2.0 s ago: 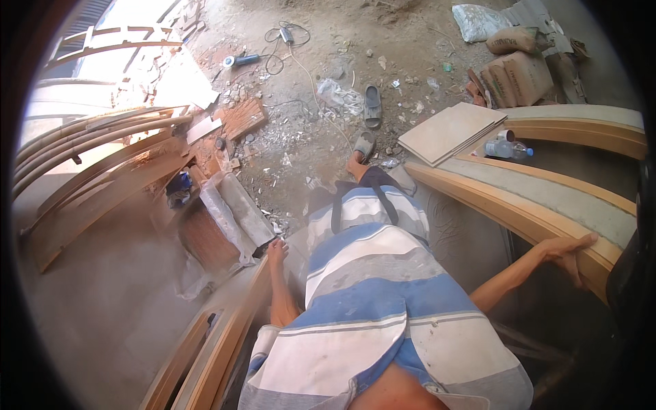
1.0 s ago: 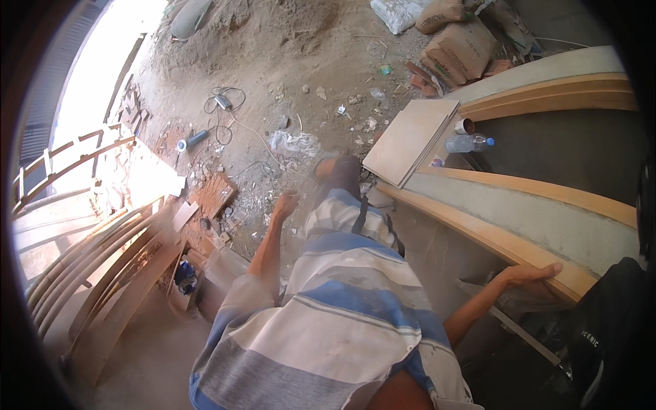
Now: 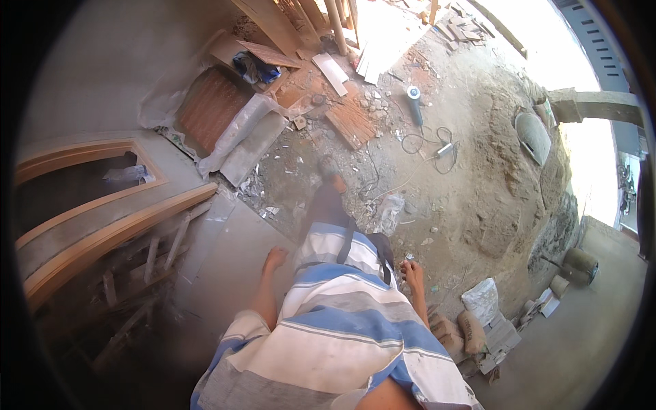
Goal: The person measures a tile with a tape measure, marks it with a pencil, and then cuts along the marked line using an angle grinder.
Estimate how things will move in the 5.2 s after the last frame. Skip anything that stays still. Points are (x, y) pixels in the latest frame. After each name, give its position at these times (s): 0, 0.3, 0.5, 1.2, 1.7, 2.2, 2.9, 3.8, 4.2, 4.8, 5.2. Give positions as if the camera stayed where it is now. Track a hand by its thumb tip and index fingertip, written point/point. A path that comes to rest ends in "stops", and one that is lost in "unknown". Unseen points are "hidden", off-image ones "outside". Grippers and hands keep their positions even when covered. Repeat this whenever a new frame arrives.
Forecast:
large pale ceramic tile: (269, 54) (269, 54) (269, 54) (269, 54) (272, 50) (285, 50) (351, 99) (416, 144) (376, 126) (352, 124) (357, 138)
left hand: (286, 251)/(284, 248) (291, 186)/(287, 183) (292, 170)/(287, 170) (318, 167)/(296, 173) (317, 169)/(291, 176) (311, 166)/(285, 170) (326, 158)/(303, 166) (375, 162)/(383, 151) (350, 124)/(329, 118) (319, 125)/(324, 133) (333, 140)/(337, 148)
right hand: (405, 261)/(402, 266) (424, 229)/(424, 231) (436, 196)/(439, 198) (295, 74)/(304, 69) (265, 55)/(272, 52) (283, 42)/(289, 39) (390, 93)/(393, 98) (441, 147)/(446, 148) (404, 119)/(395, 113) (378, 73)/(382, 68) (382, 120)/(383, 123)

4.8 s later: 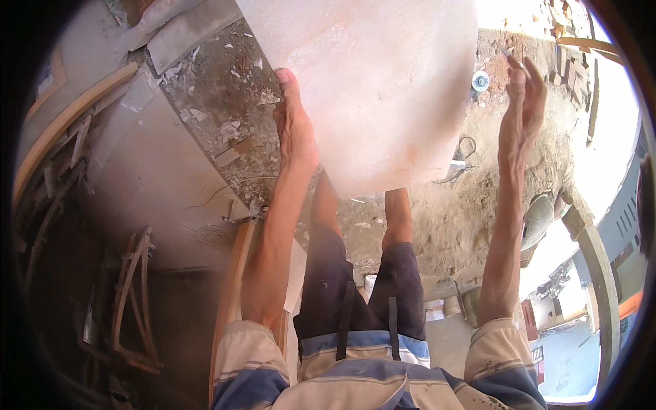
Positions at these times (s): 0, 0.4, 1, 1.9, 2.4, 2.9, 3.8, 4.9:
large pale ceramic tile: (369, 82) (363, 82) (366, 61) (363, 51) stops
orange and black tape measure: outside outside outside outside outside outside (269, 68) (261, 70)
left hand: (281, 71)/(300, 71) (318, 71)/(320, 79) (321, 49)/(329, 48) (314, 28)/(309, 22) outside outside (281, 69)/(266, 56) (382, 71)/(398, 57)
right hand: (522, 75)/(520, 58) (421, 90)/(417, 91) (413, 71)/(408, 73) (409, 63)/(407, 68) (405, 59)/(408, 58) (410, 46)/(410, 46) (405, 49)/(404, 47) (406, 52)/(404, 46)

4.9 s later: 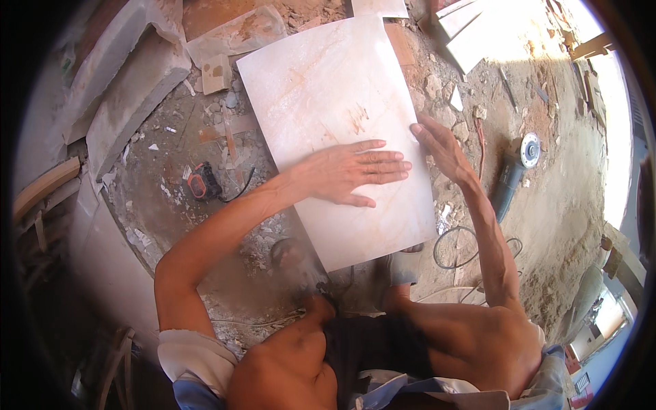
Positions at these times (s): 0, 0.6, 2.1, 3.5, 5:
blue and white cloth: hidden hidden (385, 49) (388, 188) outside
left hand: (376, 173)/(401, 138) (268, 86)/(249, 58) unknown
right hand: (414, 124)/(407, 114) (404, 125)/(397, 120) (442, 46)/outside (389, 218)/(365, 201) outside

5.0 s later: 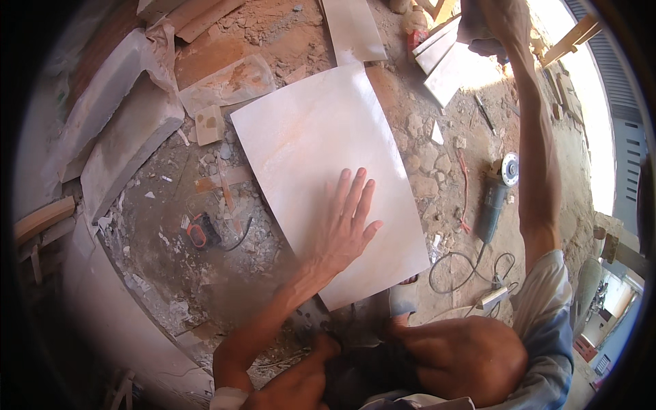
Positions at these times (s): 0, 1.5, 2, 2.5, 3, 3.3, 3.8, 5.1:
orange and black tape measure: (202, 233) (217, 226) (192, 232) (355, 273) (387, 263) (385, 272) (376, 253) (375, 63)
blue and white cloth: (480, 28) (377, 62) stops
black marker pen: (484, 113) (479, 107) (469, 134) (449, 178) (410, 244) (408, 264) (402, 253) hidden
white marker cap: (478, 100) hidden hidden hidden (412, 234) (406, 261) (402, 254) hidden
left hand: (380, 227)/(374, 187) (228, 219)/(210, 203) (208, 236)/(187, 220) (326, 270)/(351, 255) (360, 278)/(366, 262) (357, 276)/(356, 269) (354, 255)/(347, 249) (238, 114)/(233, 115)
right hand: outside (478, 110)/(479, 104) (478, 115)/(479, 107) (361, 299)/(363, 241) (389, 276)/(387, 242) (388, 295)/(380, 262) (392, 266)/(374, 242) (381, 71)/(364, 37)

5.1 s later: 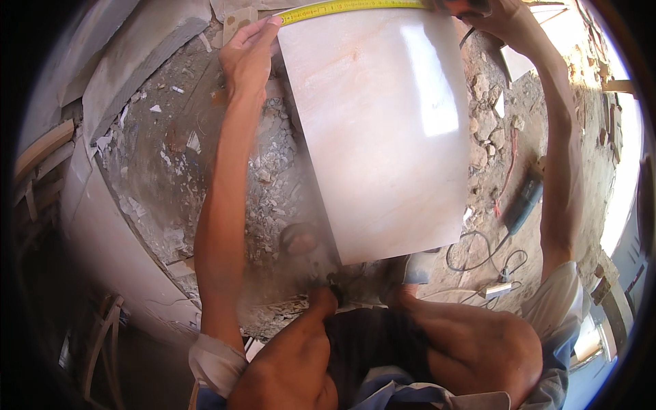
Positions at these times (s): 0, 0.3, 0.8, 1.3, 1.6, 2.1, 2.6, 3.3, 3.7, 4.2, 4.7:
orange and black tape measure: (461, 5) (468, 8) (454, 8) outside (479, 3) (479, 3) (479, 3) (479, 3) (466, 2) hidden hidden
black marker pen: hidden hidden hidden (504, 38) (468, 78) (448, 163) (520, 161) (510, 89) (549, 73) (461, 55) (481, 58)
white marker cap: hidden hidden hidden hidden (476, 31) (251, 71) (388, 132) (473, 129) (560, 135) (486, 88) (497, 95)
left hand: (278, 19)/(270, 22) (277, 19)/(270, 22) (272, 18)/(269, 20) (270, 12)/(260, 16) (399, 51)/(387, 27) (274, 72)/(292, 60) (369, 121)/(385, 122) (402, 68)/(403, 74) outside (402, 5)/outside (406, 9)/outside
right hand: (466, 16)/outside (468, 14)/outside (466, 25)/outside (530, 4)/outside (489, 54)/(448, 53) (431, 183)/(435, 169) (559, 168)/(545, 143) (539, 84)/(546, 54) (559, 68)/(533, 44) (438, 32)/(443, 23) (473, 23)/(467, 15)

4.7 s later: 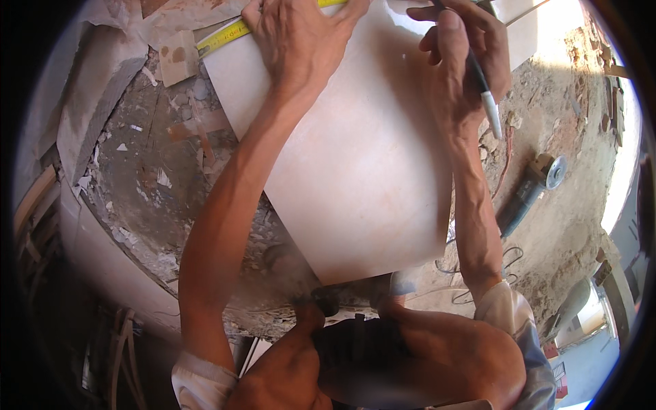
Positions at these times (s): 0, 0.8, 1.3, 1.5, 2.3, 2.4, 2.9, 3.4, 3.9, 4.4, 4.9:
orange and black tape measure: hidden outside outside outside (467, 3) (470, 10) (486, 15) (486, 13) (486, 14) (485, 13) (473, 14)
black marker pen: (473, 64) (494, 31) (503, 17) (502, 14) (508, 83) (449, 61) (448, 34) (449, 32) (448, 33) (442, 32) (531, 80)
white marker cap: (492, 116) (499, 58) (499, 31) (500, 28) (511, 146) (486, 113) (492, 64) (490, 63) (487, 62) (483, 61) (516, 128)
right hand: (461, 15)/(452, 1) outside outside outside (500, 39)/(499, 7) (428, 32)/(437, 7) (414, 3)/(415, 13) (418, 1)/(418, 17) outside/(418, 7) outside (522, 24)/(511, 8)

